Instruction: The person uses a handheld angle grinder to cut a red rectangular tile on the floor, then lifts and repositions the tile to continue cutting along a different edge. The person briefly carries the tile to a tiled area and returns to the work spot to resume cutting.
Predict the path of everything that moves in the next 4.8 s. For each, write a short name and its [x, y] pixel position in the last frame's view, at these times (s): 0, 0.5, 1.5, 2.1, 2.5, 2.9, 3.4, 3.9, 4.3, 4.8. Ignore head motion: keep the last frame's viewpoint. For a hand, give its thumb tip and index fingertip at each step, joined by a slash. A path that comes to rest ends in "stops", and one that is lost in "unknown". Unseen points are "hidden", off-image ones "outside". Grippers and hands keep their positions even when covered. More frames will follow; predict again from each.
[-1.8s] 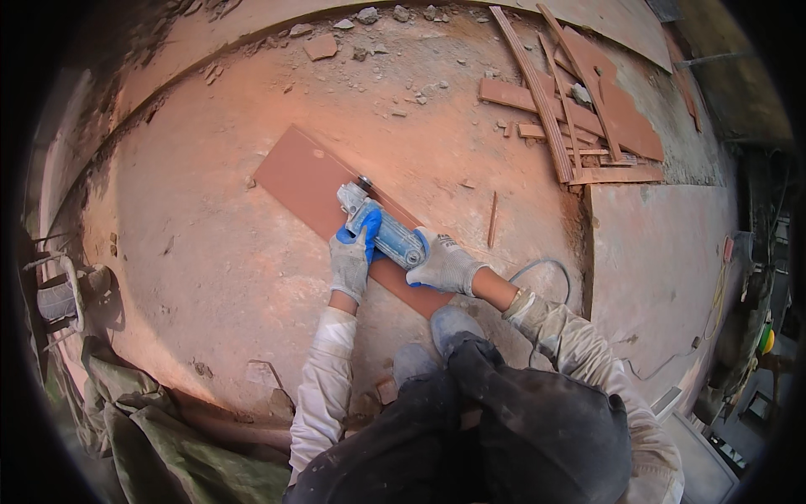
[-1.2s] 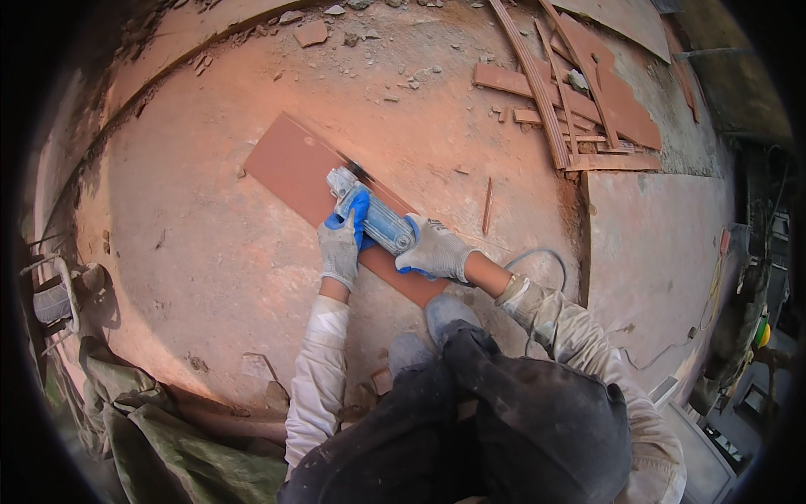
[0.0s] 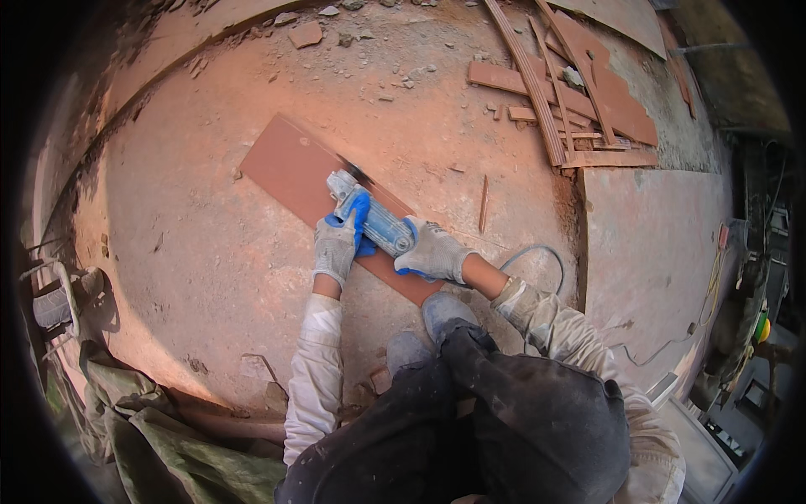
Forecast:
blue and silver angle grinder: [370, 215] [372, 217] [378, 219] [380, 220] [380, 219] [381, 220] [384, 223] [395, 231] stops
left hand: [362, 202]/[367, 217] [363, 205]/[364, 226] [368, 210]/[365, 232] [371, 211]/[364, 234] [373, 210]/[366, 235] [372, 211]/[365, 233] [379, 215]/[364, 235] [390, 229]/[368, 243] [391, 232]/[367, 237] [392, 231]/[371, 244]
right hand: [398, 264]/[405, 241] [401, 266]/[407, 241] [406, 265]/[411, 237] [407, 268]/[415, 235] [407, 268]/[416, 237] [408, 269]/[415, 241] [409, 271]/[415, 238] [421, 280]/[424, 250] [423, 282]/[427, 253] [424, 283]/[428, 256]

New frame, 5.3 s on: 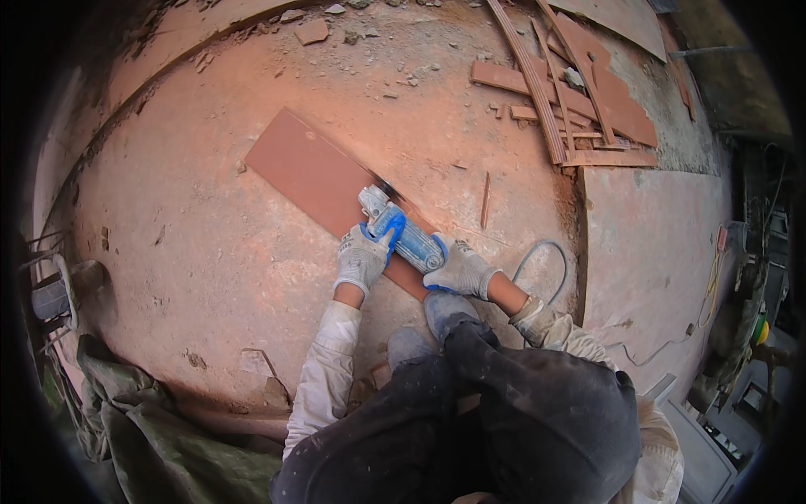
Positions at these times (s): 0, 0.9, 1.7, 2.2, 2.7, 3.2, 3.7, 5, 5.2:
blue and silver angle grinder: [401, 231] [402, 230] [404, 232] [409, 235] [410, 236] [412, 238] stops
left hand: [397, 227]/[372, 238] [398, 228]/[372, 238] [400, 229]/[371, 235] [404, 234]/[375, 240] [405, 235]/[379, 244] [408, 236]/[379, 242] [407, 244]/[381, 240] stops
right hand: [427, 277]/[432, 251] [428, 278]/[432, 249] [430, 279]/[433, 252] [435, 282]/[436, 256] [437, 283]/[440, 258] stops

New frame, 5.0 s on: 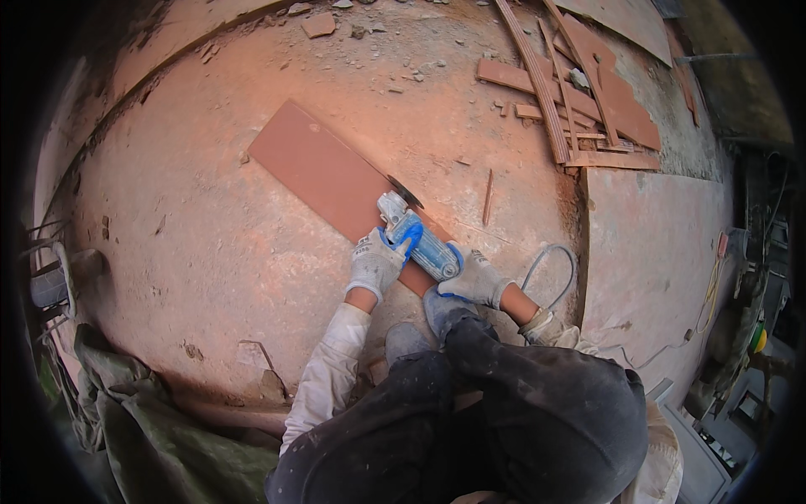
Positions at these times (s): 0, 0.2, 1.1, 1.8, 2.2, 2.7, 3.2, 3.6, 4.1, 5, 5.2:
blue and silver angle grinder: [418, 237] [419, 236] [426, 240] [429, 244] stops
left hand: [410, 239]/[385, 239] [412, 237]/[385, 237] [419, 243]/[392, 246] [426, 247]/[393, 245] [423, 252]/[392, 248] [420, 255]/[392, 249] stops
right hand: [441, 284]/[444, 257] [441, 284]/[444, 256] [446, 288]/[448, 263] [450, 291]/[450, 263] stops

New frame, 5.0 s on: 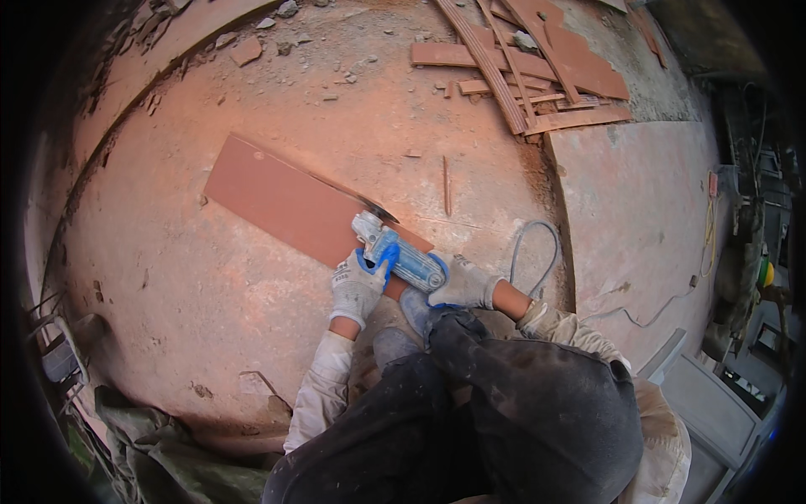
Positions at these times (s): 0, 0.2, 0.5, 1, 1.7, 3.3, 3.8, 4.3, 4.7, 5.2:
blue and silver angle grinder: [398, 252] [395, 250] [350, 225] [303, 199] stops
left hand: [391, 257]/[361, 256] [384, 258]/[362, 257] [341, 224]/[332, 234] [295, 193]/[295, 207] [294, 192]/[294, 206] [291, 184]/[300, 213] stops
right hand: [431, 296]/[425, 270] [428, 294]/[423, 265] [387, 275]/[385, 242] [336, 245]/[341, 216] [336, 243]/[341, 217] stops

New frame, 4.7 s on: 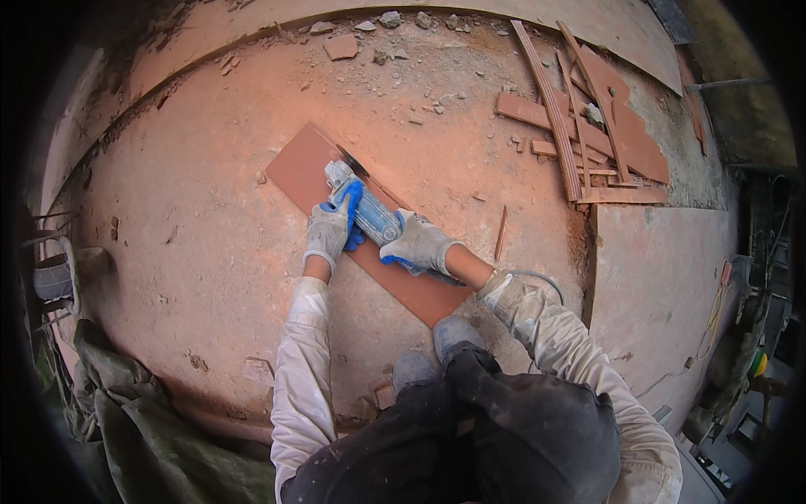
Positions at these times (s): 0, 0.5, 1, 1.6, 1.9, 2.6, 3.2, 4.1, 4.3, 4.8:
blue and silver angle grinder: [363, 204] [364, 205] [364, 206] [364, 208] [366, 209] [373, 215] [374, 217] stops
left hand: [358, 186]/[357, 219] [359, 187]/[355, 220] [356, 190]/[355, 219] [358, 191]/[357, 218] [358, 195]/[355, 218] [367, 202]/[359, 227] [366, 203]/[359, 228] [368, 211]/[354, 226] stops
right hand: [386, 254]/[398, 231] [387, 254]/[398, 232] [387, 255]/[396, 233] [387, 255]/[393, 233] [390, 259]/[397, 238] [398, 265]/[404, 242] [397, 266]/[402, 247] [405, 270]/[411, 247] stops

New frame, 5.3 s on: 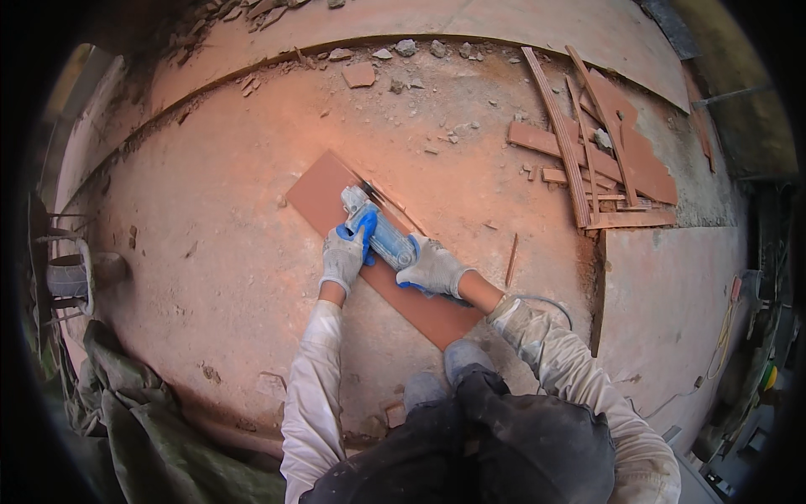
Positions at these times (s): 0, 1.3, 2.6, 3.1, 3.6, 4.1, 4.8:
blue and silver angle grinder: [379, 229] [379, 224] [374, 220] [373, 220] [372, 217] [370, 216] [368, 212]
left hand: [370, 221]/[366, 235] [373, 212]/[368, 240] [367, 205]/[364, 241] stops
right hand: [403, 277]/[409, 257] [402, 272]/[411, 240] [395, 268]/[405, 243] [393, 266]/[403, 240] [391, 264]/[401, 241] [390, 263]/[398, 237] [386, 262]/[395, 232]

